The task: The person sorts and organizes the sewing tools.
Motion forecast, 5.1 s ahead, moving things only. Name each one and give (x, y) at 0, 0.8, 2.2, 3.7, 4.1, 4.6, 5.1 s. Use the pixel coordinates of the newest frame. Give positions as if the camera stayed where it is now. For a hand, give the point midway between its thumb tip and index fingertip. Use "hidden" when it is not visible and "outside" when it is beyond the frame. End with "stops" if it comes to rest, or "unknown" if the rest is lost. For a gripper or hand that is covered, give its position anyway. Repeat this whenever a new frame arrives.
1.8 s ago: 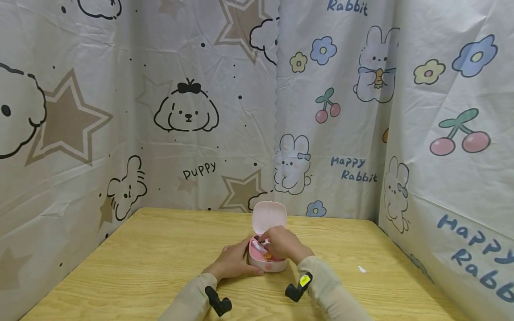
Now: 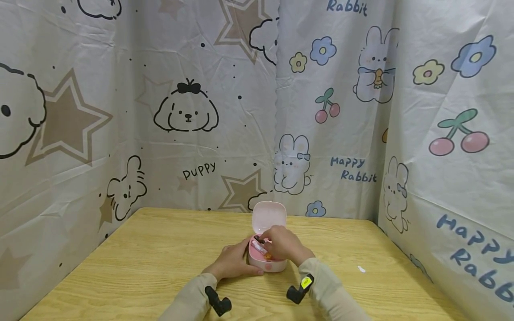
small white needle threader: (361, 268) (361, 268) (361, 268) (360, 259) (358, 260) stops
right hand: (262, 242) (273, 237) (336, 239) (353, 256) (352, 260) (351, 257) (349, 256)

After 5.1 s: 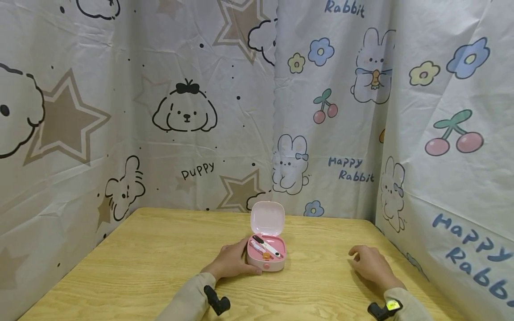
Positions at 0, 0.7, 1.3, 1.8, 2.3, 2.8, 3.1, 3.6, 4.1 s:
small white needle threader: (352, 258) hidden hidden (307, 232) (280, 233) hidden hidden hidden hidden
right hand: (347, 255) (342, 251) (325, 243) (304, 231) (279, 233) (268, 238) stops

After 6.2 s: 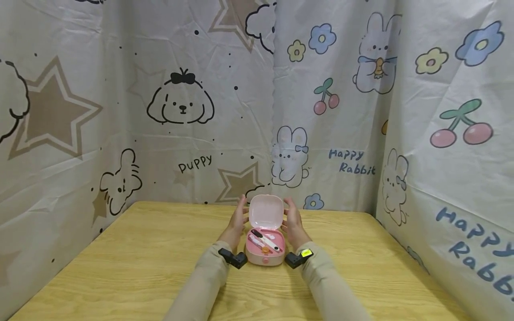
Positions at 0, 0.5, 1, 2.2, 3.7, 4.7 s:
left hand: (247, 197) (250, 196) (251, 197) (254, 200) (256, 206) (257, 210)
right hand: (285, 198) (282, 197) (282, 198) (281, 199) (278, 205) (278, 210)

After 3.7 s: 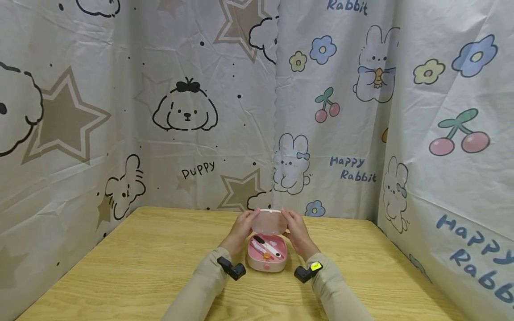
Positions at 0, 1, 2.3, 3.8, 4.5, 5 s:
left hand: (258, 211) (258, 216) (258, 224) (257, 240) stops
right hand: (279, 210) (280, 216) (278, 225) (275, 244) stops

